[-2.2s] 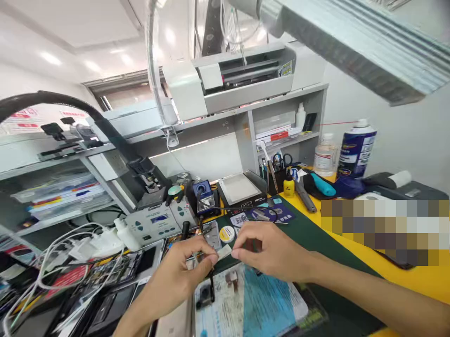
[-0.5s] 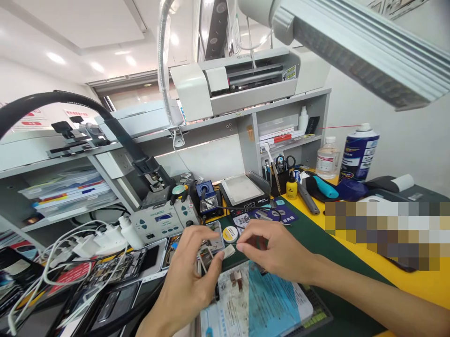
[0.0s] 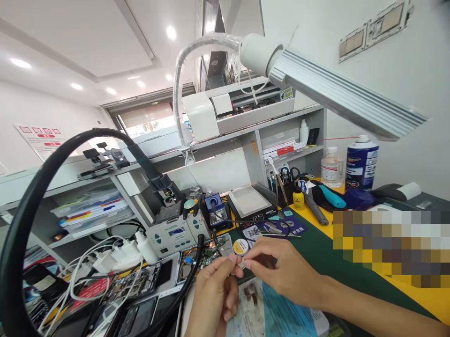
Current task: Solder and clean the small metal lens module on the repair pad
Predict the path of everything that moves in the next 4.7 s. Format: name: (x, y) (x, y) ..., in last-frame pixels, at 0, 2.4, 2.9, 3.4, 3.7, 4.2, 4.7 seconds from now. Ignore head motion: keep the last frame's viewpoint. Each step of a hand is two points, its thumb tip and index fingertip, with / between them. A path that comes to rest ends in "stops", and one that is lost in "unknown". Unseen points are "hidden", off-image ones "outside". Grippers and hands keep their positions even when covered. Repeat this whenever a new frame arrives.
thin solder wire: (240, 261) hidden (216, 248) (223, 250) (227, 251) (236, 261) (228, 258)
right hand: (248, 261)/(244, 269) (212, 191)/(215, 190) (211, 195)/(214, 193) (216, 195)/(218, 193) (234, 222)/(244, 234) (247, 267)/(258, 281) (253, 274)/(264, 285)

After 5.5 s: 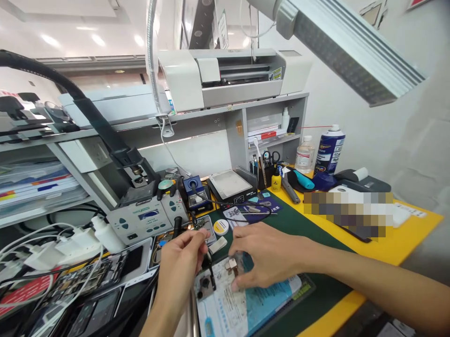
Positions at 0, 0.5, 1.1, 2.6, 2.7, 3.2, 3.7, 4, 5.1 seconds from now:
left hand: (209, 230)/(208, 242) (212, 229)/(210, 249) (218, 233)/(214, 254) (219, 233)/(213, 248) (217, 231)/(212, 245) (216, 233)/(211, 240) (214, 233)/(210, 240) stops
right hand: (237, 289)/(231, 259) (243, 273)/(236, 268) (232, 266)/(232, 257) (237, 260)/(240, 267) (238, 260)/(241, 267) (240, 258)/(239, 263) (239, 259)/(237, 263) (240, 258)/(238, 260) (236, 263)/(235, 260)

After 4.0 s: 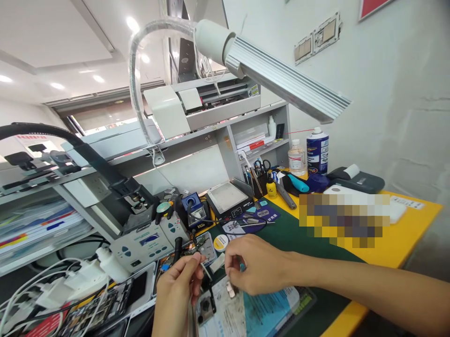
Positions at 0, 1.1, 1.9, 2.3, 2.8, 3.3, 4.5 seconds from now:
thin solder wire: (201, 256) (200, 256) (205, 257) (202, 255) (202, 256) (214, 263) (203, 257)
left hand: (207, 254)/(205, 260) (205, 255)/(205, 259) (210, 256)/(208, 261) (206, 254)/(204, 258) (207, 255)/(205, 259) (216, 260)/(214, 263) (208, 256)/(206, 258)
right hand: (236, 275)/(234, 278) (231, 281)/(231, 279) (225, 274)/(231, 282) (227, 268)/(237, 272) (227, 271)/(237, 278) (220, 266)/(235, 280) (226, 277)/(232, 286)

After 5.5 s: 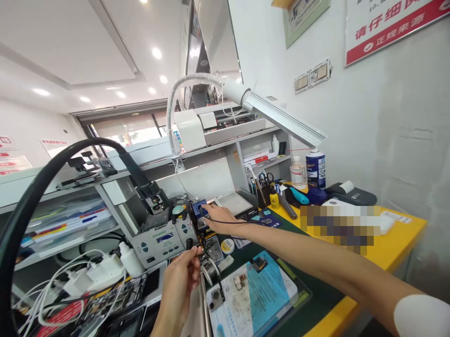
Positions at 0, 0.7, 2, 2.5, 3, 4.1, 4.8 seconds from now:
black soldering iron: hidden (210, 194) (250, 210) (254, 232) (253, 240) (250, 242) (251, 243)
thin solder wire: (200, 249) (198, 248) (204, 249) (208, 248) (213, 250) (217, 253) (219, 254)
left hand: (195, 244)/(200, 250) (193, 244)/(198, 246) (204, 245)/(203, 250) (211, 245)/(208, 252) (214, 248)/(211, 254) (216, 247)/(215, 257) (218, 249)/(217, 260)
right hand: (203, 220)/(203, 211) (204, 199)/(206, 193) (249, 207)/(248, 212) (250, 227)/(250, 234) (248, 235)/(251, 240) (245, 238)/(250, 242) (249, 241)/(250, 243)

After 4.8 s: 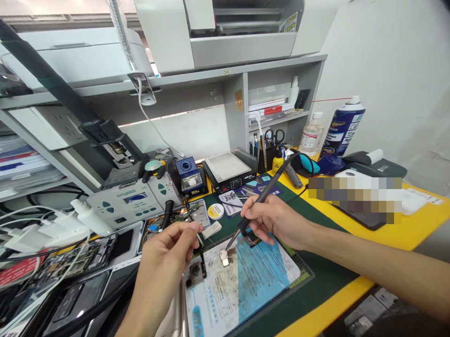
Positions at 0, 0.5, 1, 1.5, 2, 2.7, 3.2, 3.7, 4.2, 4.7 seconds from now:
left hand: (201, 222)/(200, 233) (203, 223)/(201, 237) (204, 222)/(202, 234) (206, 226)/(204, 237) (206, 226)/(204, 238) (208, 227)/(204, 240) (208, 227)/(206, 238) (207, 228)/(206, 239) stops
right hand: (245, 215)/(246, 216) (245, 215)/(246, 216) (244, 215)/(246, 216) (241, 218)/(243, 219) (242, 221)/(243, 222) stops

